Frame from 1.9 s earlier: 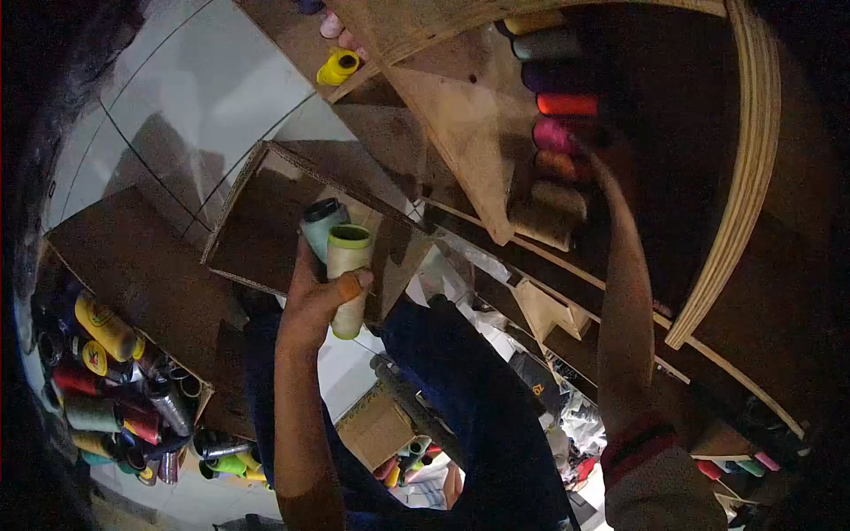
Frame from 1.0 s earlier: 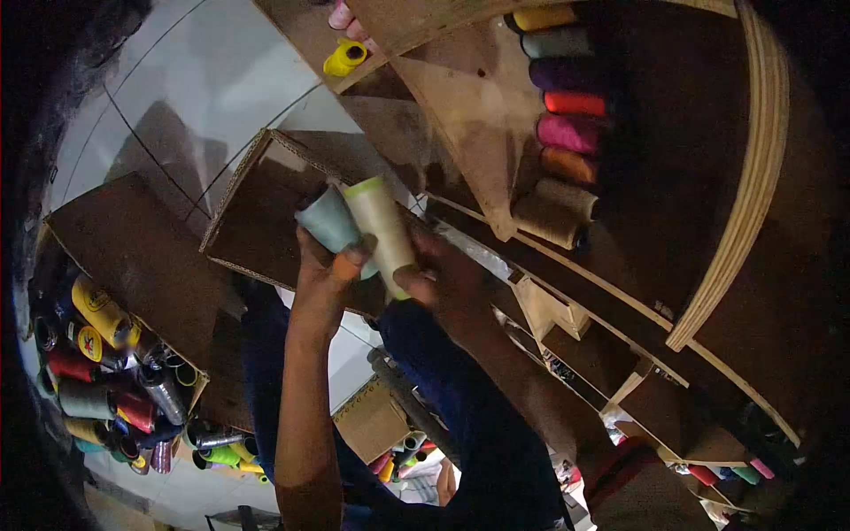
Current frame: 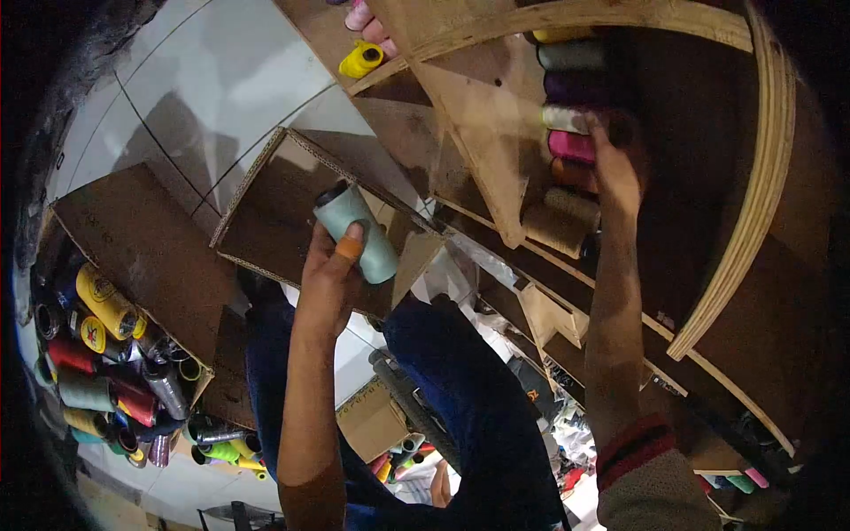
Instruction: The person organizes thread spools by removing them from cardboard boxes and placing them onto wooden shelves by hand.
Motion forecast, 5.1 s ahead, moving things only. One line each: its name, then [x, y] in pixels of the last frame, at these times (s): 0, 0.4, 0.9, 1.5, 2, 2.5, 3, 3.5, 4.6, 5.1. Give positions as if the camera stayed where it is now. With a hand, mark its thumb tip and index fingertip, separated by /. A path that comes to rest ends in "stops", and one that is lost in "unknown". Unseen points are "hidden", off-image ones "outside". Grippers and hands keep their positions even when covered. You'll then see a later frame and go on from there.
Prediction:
pale blue-green thread spool: [356, 232] [379, 225] [563, 90] stops
small empty cardboard box: [321, 223] [321, 223] [321, 223] [326, 225] [315, 212] [306, 198] [178, 55] hidden hidden hidden
left hand: [358, 227]/[347, 207] [362, 239]/[363, 216] [374, 235]/[350, 199] [255, 233]/[231, 206] [259, 260]/[257, 243] [236, 262]/[223, 229] [95, 112]/[91, 118] unknown
right hand: [583, 128]/[605, 125] [416, 250]/[421, 224] [573, 101]/[586, 99] [427, 276]/[445, 245] [378, 249]/[390, 235] [387, 237]/[410, 234] [234, 108]/[243, 106] [45, 191]/[57, 168] [161, 337]/[151, 278] [107, 346]/[94, 276]

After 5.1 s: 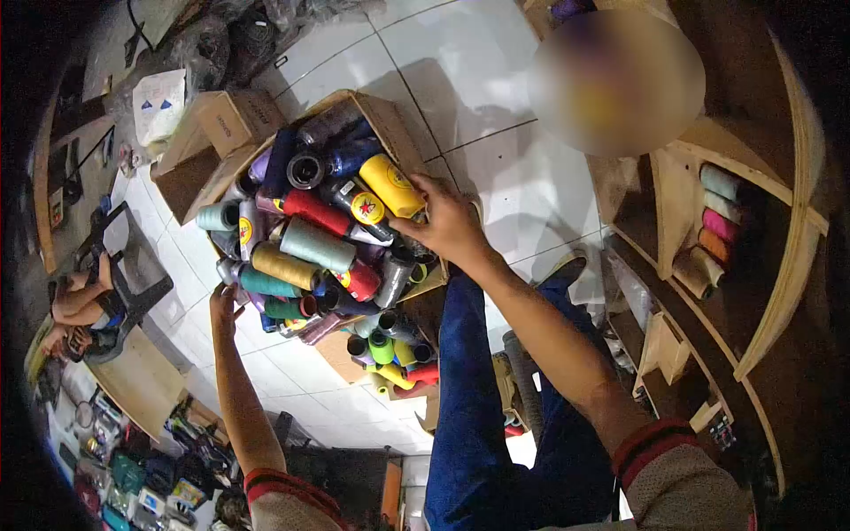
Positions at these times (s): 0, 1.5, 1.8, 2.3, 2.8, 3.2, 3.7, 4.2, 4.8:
large cardboard box of thread spools: [323, 219] [345, 213] [390, 177] [493, 137] [500, 151] stops
yellow thread spool with label: [392, 186] [392, 186] [392, 186] [392, 186] [610, 101] [621, 103] [669, 138] [776, 188] hidden
silver-gray thread spool with label: [228, 272] [228, 272] [228, 272] [228, 272] [337, 198] [346, 192] [345, 194] [359, 191] hidden
left hand: [232, 283]/[232, 279] [222, 272]/[239, 257] [251, 247]/[268, 234] [344, 193]/[356, 188] [359, 187]/[361, 198] [355, 187]/[355, 205] [348, 194]/[346, 215] [351, 208]/[348, 203] unknown
right hand: [398, 222]/[417, 170] [453, 224]/[455, 194] [524, 201]/[522, 178] [621, 174]/[615, 147] [633, 129]/[640, 119] [628, 122]/[635, 113] [674, 165]/[683, 153] [775, 234]/[788, 186] unknown

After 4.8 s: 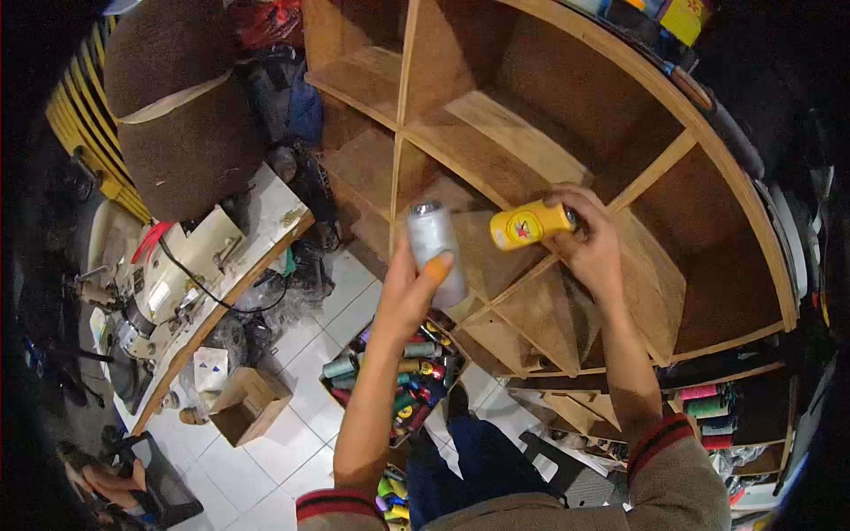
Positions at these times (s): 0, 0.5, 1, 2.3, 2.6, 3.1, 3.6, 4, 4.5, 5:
yellow thread spool with label: [531, 223] [525, 134] [525, 111] [503, 75] [503, 75] [503, 75] hidden hidden hidden hidden
silver-gray thread spool with label: [434, 252] [456, 104] [457, 101] [483, 94] [520, 81] [510, 76] hidden hidden hidden hidden
golden tan thread spool: [410, 365] [410, 365] [410, 365] [410, 365] [410, 365] [410, 365] [410, 365] [401, 361] [485, 354] [490, 313]
teal thread spool: [392, 377] [392, 377] [392, 377] [392, 377] [392, 377] [392, 377] [392, 377] [392, 377] [430, 385] [479, 370]
left hand: [445, 253]/[429, 225] [477, 123]/[441, 103] [475, 122]/[439, 102] [468, 128]/[433, 90] [461, 119]/[433, 92] [456, 117]/[435, 95] [365, 354]/[359, 347] [384, 386]/[379, 371] [431, 394]/[420, 380] [476, 384]/[466, 370]
right hand: [559, 233]/[549, 202] [530, 140]/[523, 111] [511, 119]/[535, 119] [473, 109]/[494, 105] [507, 90]/[518, 88] [517, 85]/[526, 87] [423, 353]/[421, 338] [415, 372]/[412, 356] [499, 361]/[506, 351] [507, 308]/[512, 297]

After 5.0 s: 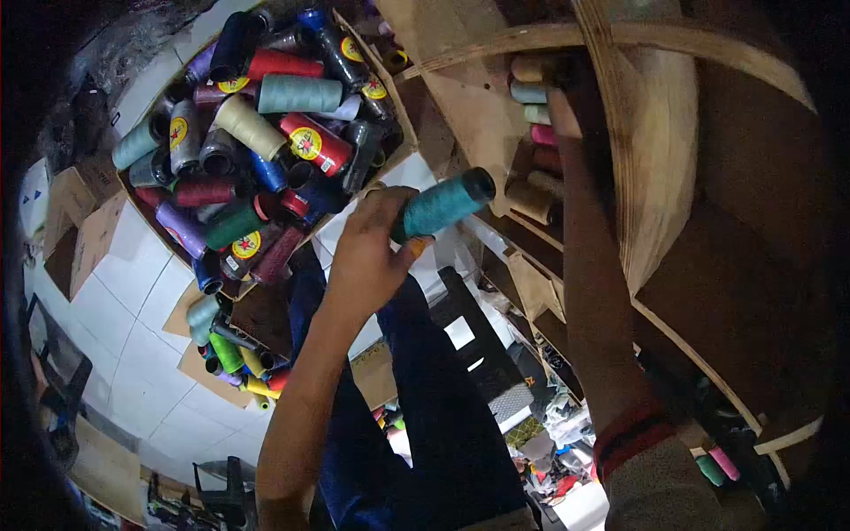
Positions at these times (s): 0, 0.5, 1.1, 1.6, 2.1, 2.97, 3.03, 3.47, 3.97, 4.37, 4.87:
teal thread spool: [444, 203] [421, 174] [500, 82] [508, 59] [505, 60] [505, 60] [505, 60] hidden hidden hidden hidden
pale blue-green thread spool: [300, 94] [300, 94] [300, 94] [318, 97] [347, 90] [491, 92] [491, 85] [487, 70] stops
navy blue thread spool: [316, 190] [316, 190] [316, 190] [316, 190] [316, 190] [328, 193] [328, 191] [343, 195] [441, 133] [471, 73] [463, 75]
cream thread spool with dark core: [251, 126] [251, 126] [251, 126] [251, 126] [251, 126] [251, 126] [251, 126] [251, 126] [251, 126] [245, 109] [257, 136]
left hand: [425, 242]/[410, 191] [407, 215]/[388, 171] [377, 139]/[374, 87] [291, 100]/[304, 75] [324, 125]/[328, 77] [313, 193]/[308, 152] [315, 194]/[309, 158] [334, 212]/[314, 174] [350, 167]/[327, 136] [268, 116]/[220, 96] [250, 100]/[222, 94]
right hand: [544, 83]/[564, 70] [528, 60]/[543, 51] [533, 86]/[541, 83] [526, 51]/[548, 43] [417, 126]/[432, 106] [488, 96]/[521, 90] [484, 84]/[520, 84] [470, 79]/[487, 76] [461, 155]/[479, 134] [459, 82]/[494, 74] [397, 142]/[415, 124]

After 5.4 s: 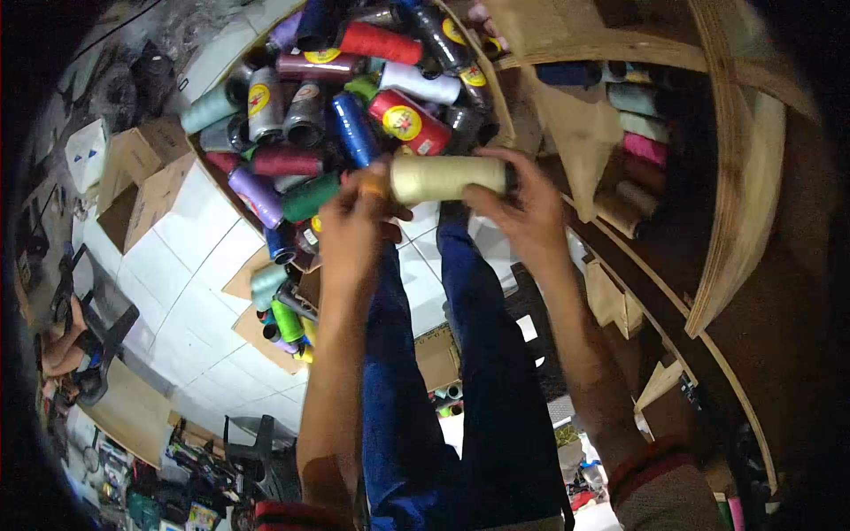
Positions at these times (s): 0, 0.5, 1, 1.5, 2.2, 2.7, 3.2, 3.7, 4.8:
cream thread spool with dark core: [449, 178] [527, 152] [613, 119] [606, 83] [621, 87] stops
dark green thread spool with red core: [311, 196] [330, 190] [348, 184] [500, 207] [538, 156] [539, 157] [553, 158] [585, 172] [624, 114]
maroon thread spool: [287, 161] [287, 161] [287, 161] [287, 161] [287, 161] [266, 163] [231, 220] [282, 242] [475, 236]
left hand: [387, 170]/[393, 171] [298, 205]/[296, 185] [339, 224]/[320, 183] [478, 245]/[470, 198] [550, 196]/[532, 174] [291, 183]/[291, 143] [217, 198]/[215, 187] [312, 234]/[300, 225] [507, 222]/[491, 207]
right hand: [467, 190]/[479, 156] [546, 170]/[554, 155] [612, 128]/[630, 137] [610, 88]/[643, 117] [546, 210]/[543, 182] [556, 195]/[547, 179] [571, 189]/[561, 186] [596, 177]/[609, 175] [621, 115]/[642, 114]

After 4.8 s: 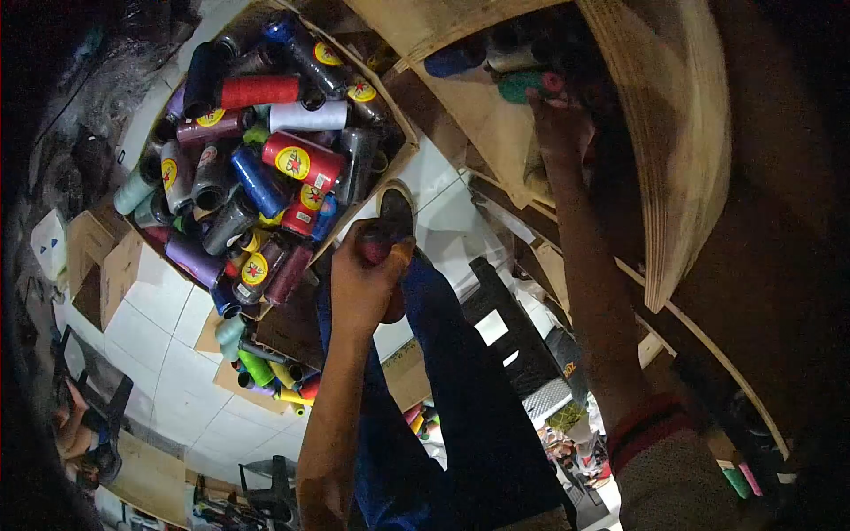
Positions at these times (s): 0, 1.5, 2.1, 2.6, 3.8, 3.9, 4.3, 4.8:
maroon thread spool: [380, 263] [551, 114] [553, 113] [553, 113] [553, 113] [553, 113] hidden hidden
red thread spool with yellow label: [301, 161] [301, 161] [301, 161] [354, 187] [363, 194] [378, 209] hidden hidden
shiny blue wrapped thread spool: [258, 181] [258, 181] [258, 181] [246, 166] [317, 174] [286, 203] hidden hidden
left hand: [407, 241]/[391, 228] [423, 253]/[395, 173] [313, 261]/[307, 251] [282, 188]/[235, 182] [322, 197]/[315, 180] [291, 232]/[269, 185] unknown
right hand: [526, 88]/[552, 80] [559, 112]/[579, 100] [339, 185]/[357, 136] [346, 225]/[366, 203] [363, 222]/[356, 204] [374, 252]/[365, 217] unknown

